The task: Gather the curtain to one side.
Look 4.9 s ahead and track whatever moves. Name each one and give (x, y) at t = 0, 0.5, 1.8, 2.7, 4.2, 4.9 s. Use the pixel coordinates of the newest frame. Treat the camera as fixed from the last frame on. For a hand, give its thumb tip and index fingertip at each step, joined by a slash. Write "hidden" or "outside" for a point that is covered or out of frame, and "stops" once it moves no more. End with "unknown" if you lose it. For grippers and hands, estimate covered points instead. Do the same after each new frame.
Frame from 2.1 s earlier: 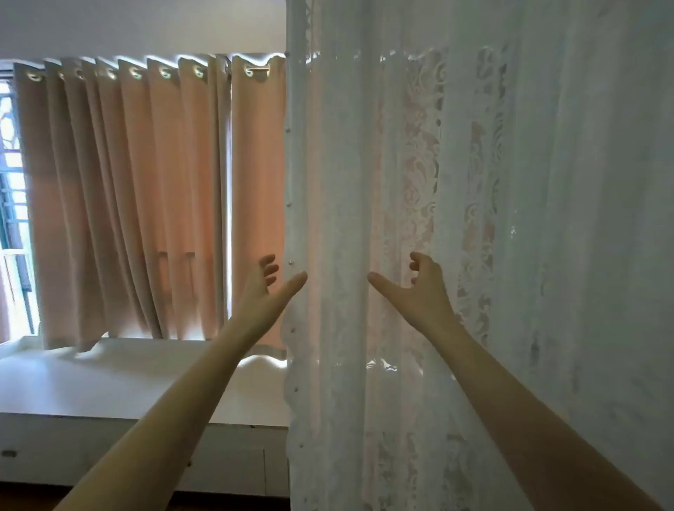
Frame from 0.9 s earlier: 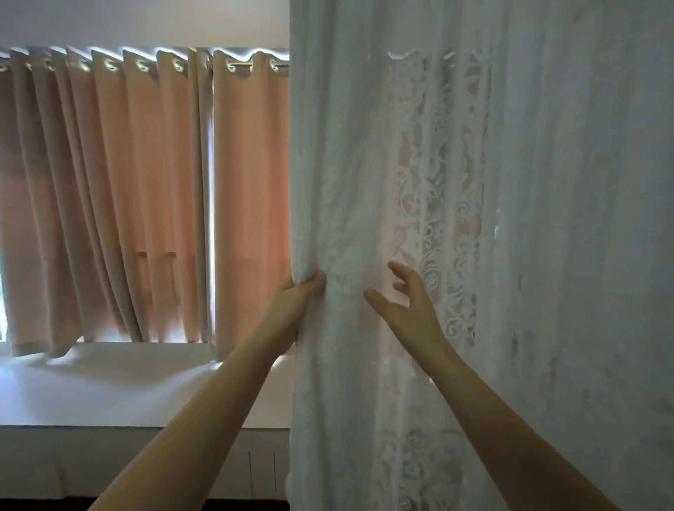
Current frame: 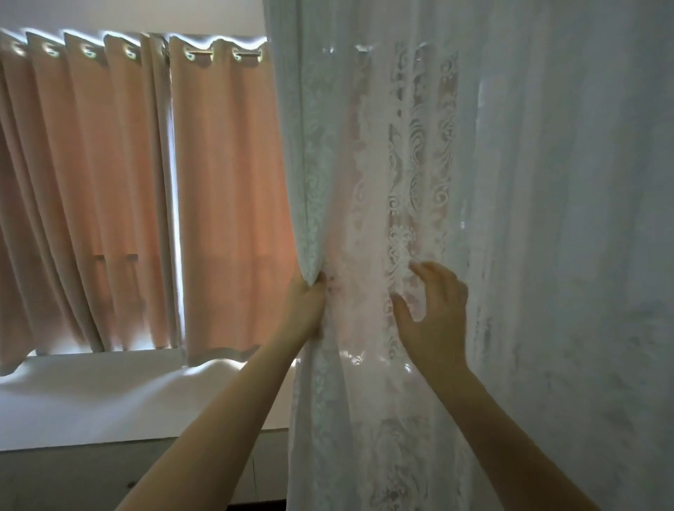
white lace curtain: (463, 253) (489, 244) (546, 246) (555, 243) (591, 239) (670, 218)
left hand: (320, 275)/(327, 267) (361, 269)/(368, 269) (468, 267)/(463, 268) (480, 253)/(470, 248) (528, 244)/(517, 234) (660, 229)/(650, 218)
right hand: (393, 291)/(414, 264) (439, 261)/(442, 259) (492, 271)/(505, 254) (515, 289)/(509, 268) (592, 281)/(594, 263) (673, 260)/(667, 247)

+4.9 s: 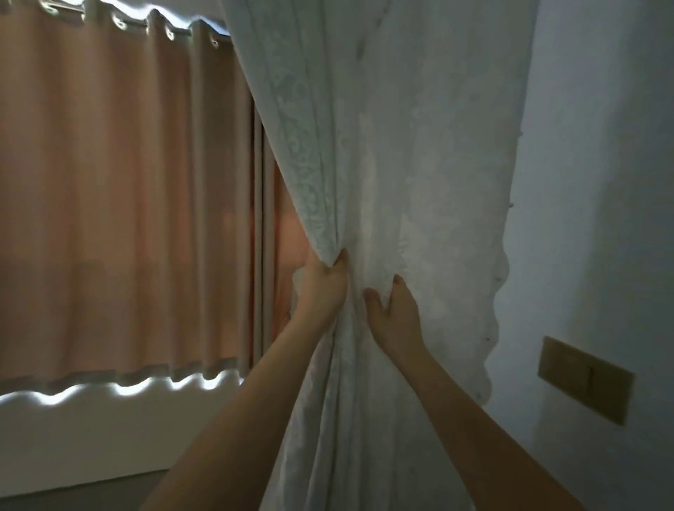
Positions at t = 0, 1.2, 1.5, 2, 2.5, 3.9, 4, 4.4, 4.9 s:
white lace curtain: (390, 237) (343, 235) (329, 241) (326, 224) (384, 209) (456, 250) (450, 250) (433, 266) (421, 273)
left hand: (342, 250)/(344, 235) (324, 263)/(322, 247) (332, 256)/(329, 244) (356, 262)/(354, 256) (375, 164)/(352, 140) (498, 296)/(454, 264) (494, 305)/(448, 270) (449, 302)/(430, 288) (429, 323)/(425, 305)
right hand: (369, 288)/(373, 271) (361, 270)/(354, 272) (337, 282)/(336, 260) (297, 328)/(306, 301) (354, 293)/(352, 286) (417, 331)/(454, 293) (415, 342)/(454, 299) (411, 359)/(444, 300) (406, 321)/(414, 297)

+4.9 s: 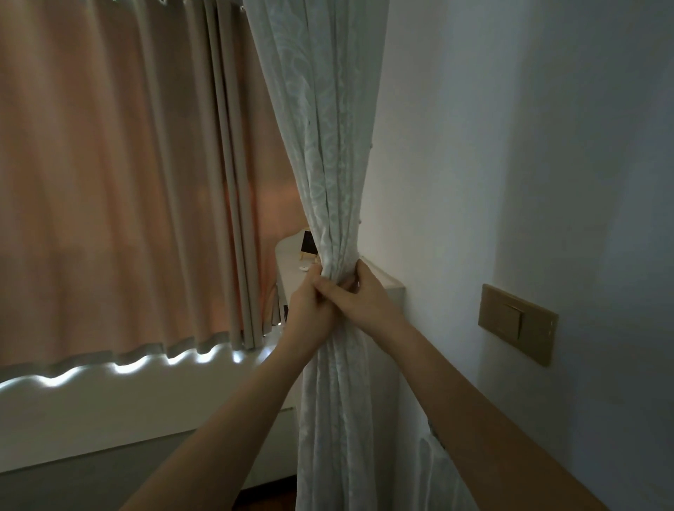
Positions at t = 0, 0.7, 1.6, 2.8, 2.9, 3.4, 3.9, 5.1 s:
white lace curtain: (335, 227) (343, 234) (332, 271) (331, 382) (329, 386) (343, 380) (348, 379) (357, 415)
left hand: (345, 279)/(344, 261) (305, 250)/(333, 260) (353, 293)/(332, 275) (325, 464)/(335, 436) (321, 467)/(334, 440) (332, 463)/(324, 430) outside/(350, 475) (348, 485)/(353, 482)
right hand: (312, 277)/(335, 254) (322, 278)/(330, 266) (321, 377)/(342, 363) (333, 427)/(333, 415) (338, 424)/(339, 412) (335, 425)/(339, 417) (323, 442)/(342, 424) (320, 466)/(350, 441)

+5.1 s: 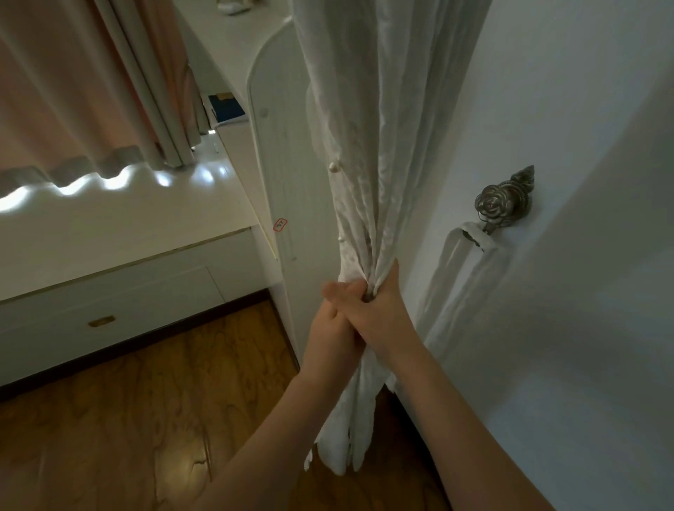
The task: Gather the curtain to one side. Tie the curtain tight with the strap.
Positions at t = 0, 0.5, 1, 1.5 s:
white lace curtain: (374, 200) (374, 207) (367, 194) (365, 190)
left hand: (365, 297)/(368, 291) (371, 277)/(341, 239) (388, 235)/(381, 241) (379, 241)/(375, 241)
right hand: (324, 280)/(365, 239) (361, 270)/(359, 278) (369, 280)/(364, 274) (472, 262)/(510, 263)

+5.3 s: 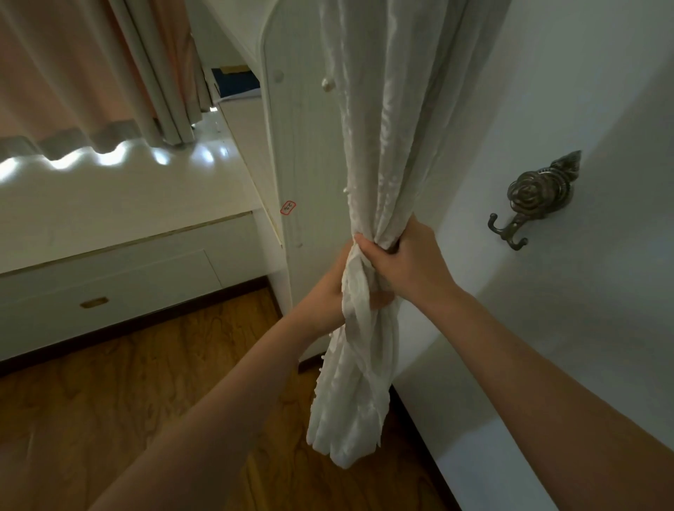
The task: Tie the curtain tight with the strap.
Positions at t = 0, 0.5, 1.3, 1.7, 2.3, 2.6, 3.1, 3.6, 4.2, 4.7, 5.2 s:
white lace curtain: (379, 195) (379, 196) (377, 190) (377, 194) (382, 194) (376, 193) (339, 178) (351, 178) (348, 191) (360, 190) (358, 191)
white fabric tieback strap: (360, 316) (366, 310) (271, 312) (297, 280) (359, 259) (360, 262) (361, 266) (373, 254) (366, 269) (384, 312) (367, 284)
left hand: (382, 293)/(372, 242) (348, 273)/(360, 273) (306, 244)/(308, 255) (313, 235)/(309, 233) (347, 238)/(342, 225) (413, 234)/(374, 209) (374, 200)/(355, 196) (384, 217)/(377, 198) (379, 222)/(367, 198) (363, 252)/(357, 229) (366, 248)/(368, 235)
right hand: (355, 231)/(375, 206) (354, 229)/(370, 201) (352, 225)/(366, 194) (352, 232)/(354, 208) (354, 228)/(359, 206) (351, 234)/(353, 210) (369, 258)/(375, 252) (394, 231)/(405, 242) (368, 251)/(373, 256) (355, 249)/(370, 259) (352, 254)/(365, 261)

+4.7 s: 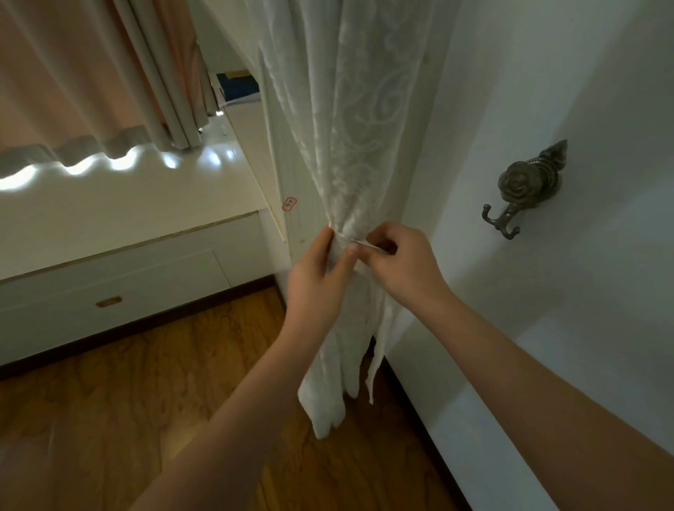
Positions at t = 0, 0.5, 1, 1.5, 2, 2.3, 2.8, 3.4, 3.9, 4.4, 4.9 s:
white lace curtain: (353, 184) (351, 186) (339, 191) (331, 190) (335, 196) (337, 196) (340, 197) (354, 193) (352, 193) (352, 196) (341, 202)
white fabric tieback strap: (379, 300) (362, 274) (362, 276) (384, 282) (350, 304) (333, 290) (330, 270) (329, 269) (332, 264) (324, 273) (336, 270)
left hand: (357, 243)/(352, 222) (360, 240)/(362, 227) (352, 248)/(343, 229) (350, 239)/(337, 220) (334, 252)/(334, 246) (353, 259)/(345, 229) (319, 269)/(344, 238) (328, 277)/(320, 262) (326, 274)/(326, 272) (325, 261)/(325, 249) (313, 249)/(320, 258)
right hand: (350, 241)/(364, 250) (347, 245)/(360, 252) (364, 232)/(352, 245) (358, 251)/(372, 252) (318, 263)/(324, 265) (331, 244)/(317, 248) (331, 256)/(335, 257) (336, 242)/(354, 228) (336, 242)/(349, 226) (342, 257)/(342, 230) (345, 262)/(340, 241)

